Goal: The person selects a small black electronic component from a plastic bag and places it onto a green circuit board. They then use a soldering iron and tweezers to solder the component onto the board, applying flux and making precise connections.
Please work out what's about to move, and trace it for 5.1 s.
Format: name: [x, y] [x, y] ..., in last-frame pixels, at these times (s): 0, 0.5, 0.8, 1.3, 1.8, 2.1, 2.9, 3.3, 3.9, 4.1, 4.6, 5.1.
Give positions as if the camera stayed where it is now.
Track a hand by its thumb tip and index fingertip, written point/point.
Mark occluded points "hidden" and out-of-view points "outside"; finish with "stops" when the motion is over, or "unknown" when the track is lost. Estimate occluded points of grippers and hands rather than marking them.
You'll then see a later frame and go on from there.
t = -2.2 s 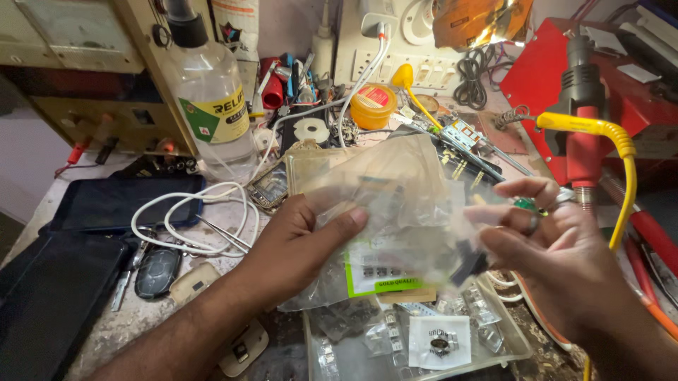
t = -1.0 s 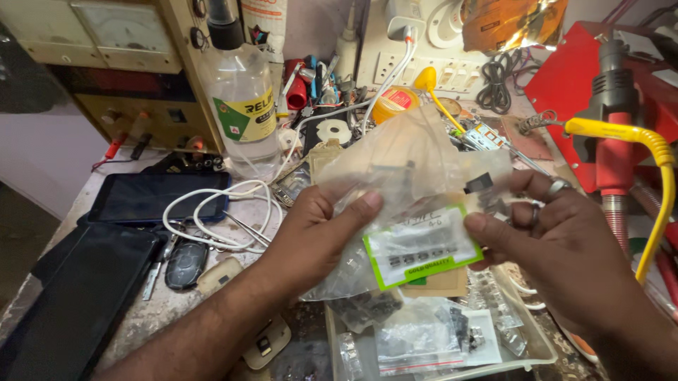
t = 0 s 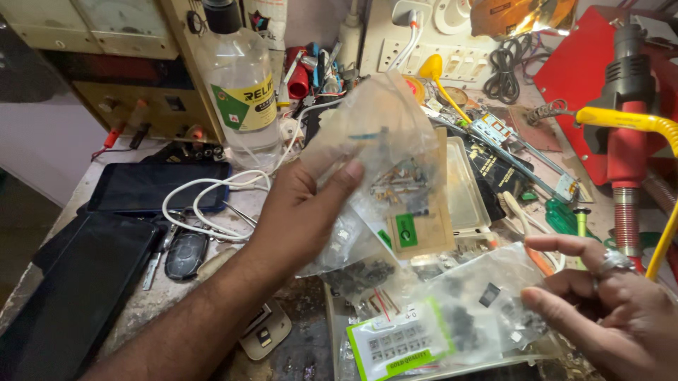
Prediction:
bunch of small plastic parts bags: [376, 185] [393, 190] [402, 223] [397, 250] [363, 201] [352, 171] [390, 256] [355, 198] [353, 186] [366, 197] [390, 218] [393, 221]
frosted plastic pouch: [376, 138] [394, 141] [420, 174] [545, 168] [467, 283] [427, 302] [427, 302] hidden hidden hidden hidden hidden
bag of metal parts with blue-labelled card: [400, 178] [410, 195] [432, 222] [434, 212] [386, 145] [359, 112] [485, 209] [430, 312] [404, 321] [398, 333] stops
tan packet with black strip and green label: [418, 217] [434, 233] [445, 266] [435, 260] [405, 202] [385, 170] [425, 246] [386, 170] [372, 151] [391, 168] [420, 197] [519, 206]
left hand: [358, 167]/[373, 151] [368, 181]/[379, 171] [395, 212]/[407, 200] [411, 245]/[406, 196] [367, 180]/[362, 144] [338, 149]/[328, 111] [407, 249]/[409, 189] [366, 176]/[353, 128] [352, 158]/[336, 115] [369, 177]/[353, 132] [393, 208]/[380, 157] [398, 211]/[389, 174]
right hand: [537, 301]/[540, 248] [491, 267]/[499, 227] [449, 211]/[477, 147] [589, 158]/[594, 140] [510, 281]/[499, 247] [481, 294]/[504, 222] [537, 216]/[515, 206] [499, 279]/[488, 274] [408, 352]/[396, 295] [403, 340]/[390, 305] [481, 262]/[489, 216] [512, 261]/[504, 249]

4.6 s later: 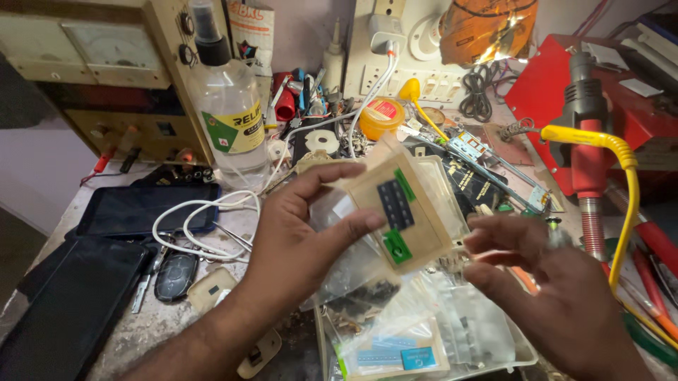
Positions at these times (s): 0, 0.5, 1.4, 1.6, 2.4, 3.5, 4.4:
bunch of small plastic parts bags: [376, 233] [380, 235] [366, 208] [359, 209] [358, 196] [422, 229] [390, 219]
tan packet with black strip and green label: [400, 212] [497, 217] [435, 318] stops
white packet with green labels: hidden [392, 229] [474, 265] [401, 352] stops
clear zip bag of black connectors: hidden hidden [368, 245] [371, 246] [484, 209] [484, 243] [457, 244]
left hand: [379, 223]/[365, 174] [384, 226]/[374, 190] [361, 199]/[347, 168] [353, 186]/[345, 165] [352, 194]/[370, 180] [399, 250]/[400, 219] [388, 244]/[389, 210]
right hand: [466, 272]/[472, 227] [495, 271]/[488, 259] [497, 282]/[481, 264] [459, 289]/[472, 220] [481, 218]/[488, 226] [470, 234]/[461, 240] [469, 223]/[463, 199]

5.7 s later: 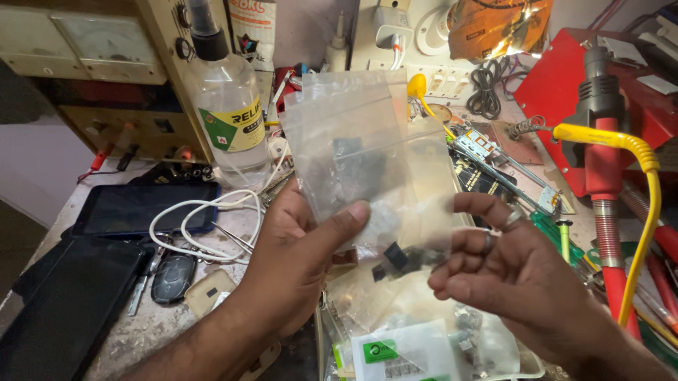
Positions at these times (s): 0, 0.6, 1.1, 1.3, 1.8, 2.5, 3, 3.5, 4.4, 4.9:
bunch of small plastic parts bags: [355, 175] [361, 184] [366, 185] [354, 174] [340, 169] [357, 179] [383, 180] [379, 179] [402, 196] [395, 203]
clear zip bag of black connectors: [413, 217] [413, 231] [418, 232] [413, 226] [407, 215] [438, 226] [447, 322] [447, 322] hidden hidden
small frosted bag of silver parts: hidden hidden hidden hidden hidden hidden [403, 201] [481, 202] [456, 318] [456, 318]
clear zip bag with black tape strips: [355, 164] [362, 173] [370, 179] [356, 168] [344, 163] [359, 172] [375, 180] [377, 182] [397, 199] [417, 190]
left hand: [359, 208]/[352, 177] [371, 219]/[366, 182] [377, 230]/[364, 195] [367, 216]/[359, 184] [358, 211]/[344, 172] [369, 218]/[363, 182] [385, 228]/[378, 178] [376, 219]/[385, 190] [387, 232]/[392, 197] [386, 235]/[383, 194]
right hand: [456, 286]/[449, 210] [438, 279]/[432, 214] [438, 280]/[435, 220] [454, 265]/[435, 215] [457, 274]/[442, 212] [451, 256]/[438, 237] [472, 311]/[480, 257] [512, 237]/[500, 213] [426, 256]/[429, 221] [456, 256]/[452, 214]

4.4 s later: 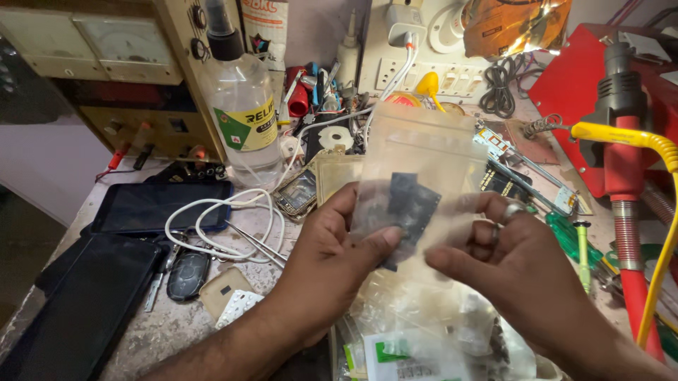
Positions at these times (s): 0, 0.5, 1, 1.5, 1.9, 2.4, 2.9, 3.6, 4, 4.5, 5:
bunch of small plastic parts bags: [413, 196] [407, 202] [397, 193] [395, 188] [401, 221] [413, 289] hidden hidden hidden hidden hidden
clear zip bag with black tape strips: [411, 199] [431, 189] [424, 181] [416, 180] [459, 212] [528, 225] [435, 300] stops
clear zip bag with a few tiny black components: hidden [464, 239] [480, 230] [540, 224] [509, 252] [614, 251] [519, 300] [426, 211] [439, 189] [437, 181] [429, 193]
left hand: [398, 231]/[403, 197] [398, 235]/[394, 194] [382, 223]/[380, 185] [370, 219]/[371, 180] [400, 242]/[404, 202] [391, 252]/[402, 169] [395, 241]/[391, 205] [427, 205]/[418, 199] [412, 181]/[416, 160] [395, 186]/[388, 182] [406, 219]/[402, 171]
right hand: [437, 257]/[440, 221] [468, 257]/[464, 214] [477, 255]/[465, 214] [525, 241]/[512, 215] [495, 255]/[482, 228] [585, 255]/[580, 237] [510, 306]/[505, 292] [475, 220]/[496, 169] [450, 215]/[444, 214] [520, 182]/[469, 183] [505, 201]/[467, 203]

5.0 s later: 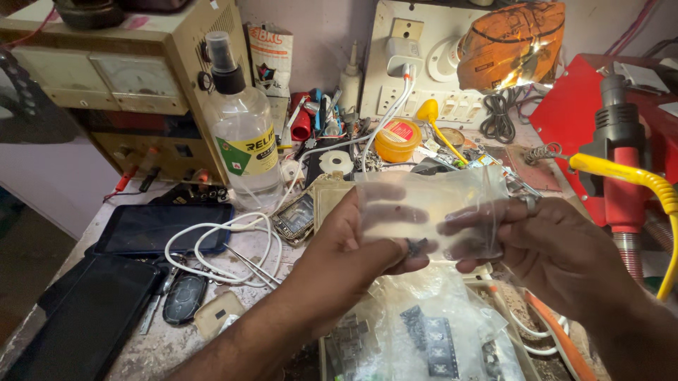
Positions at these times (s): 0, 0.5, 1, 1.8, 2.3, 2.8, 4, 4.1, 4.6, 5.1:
clear zip bag with a few tiny black components: [429, 217] [437, 228] [442, 243] [445, 214] [448, 214] [452, 223] [446, 217] [446, 218] [416, 213] [389, 198]
tiny black electronic component: hidden hidden hidden hidden hidden hidden [453, 224] [451, 226] [477, 211] [508, 194]
left hand: [405, 244]/[402, 194] [418, 262]/[406, 191] [423, 270]/[409, 197] [391, 224]/[409, 200] [408, 252]/[408, 200] [412, 254]/[409, 204] [406, 253]/[406, 200] [396, 248]/[405, 202] [391, 221]/[383, 201] [362, 204]/[356, 186]
right hand: [506, 226]/[468, 227] [480, 255]/[457, 247] [459, 266]/[440, 255] [472, 239]/[456, 231] [469, 242]/[456, 232] [461, 255]/[446, 242] [466, 240]/[451, 228] [466, 240]/[449, 231] [482, 224]/[468, 210] [527, 206]/[512, 181]

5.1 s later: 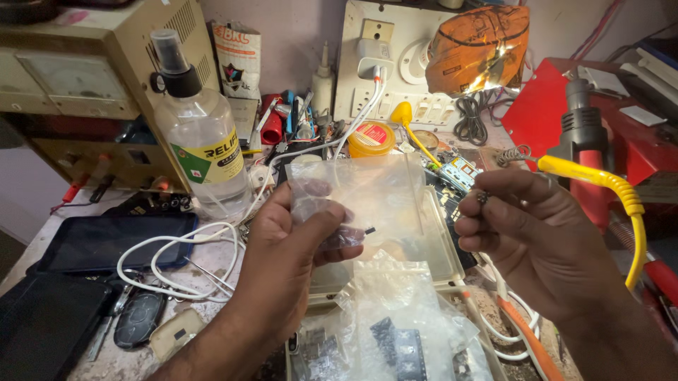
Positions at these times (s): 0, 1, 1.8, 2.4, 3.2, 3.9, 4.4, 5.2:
translucent plastic box with hinged lid: [381, 296] [381, 296] [381, 296] [381, 296] [390, 302] [399, 316] [418, 348] [411, 340]
clear zip bag with a few tiny black components: [358, 206] [363, 214] [399, 251] [355, 372] [355, 372] [355, 372] hidden hidden
tiny black electronic component: [481, 197] [469, 205] hidden hidden hidden hidden hidden hidden
left hand: [336, 210]/[331, 191] [344, 210]/[340, 189] [373, 252]/[371, 217] [341, 230]/[301, 183] [322, 213]/[302, 207] [333, 237]/[313, 233] outside/[330, 292] [322, 372]/[326, 348]
right hand: [499, 208]/[485, 184] [486, 208]/[464, 187] [474, 295]/[470, 281] [436, 331]/[429, 282] [373, 362]/[372, 297] [393, 329]/[395, 295] outside/[445, 372] outside/[523, 372]

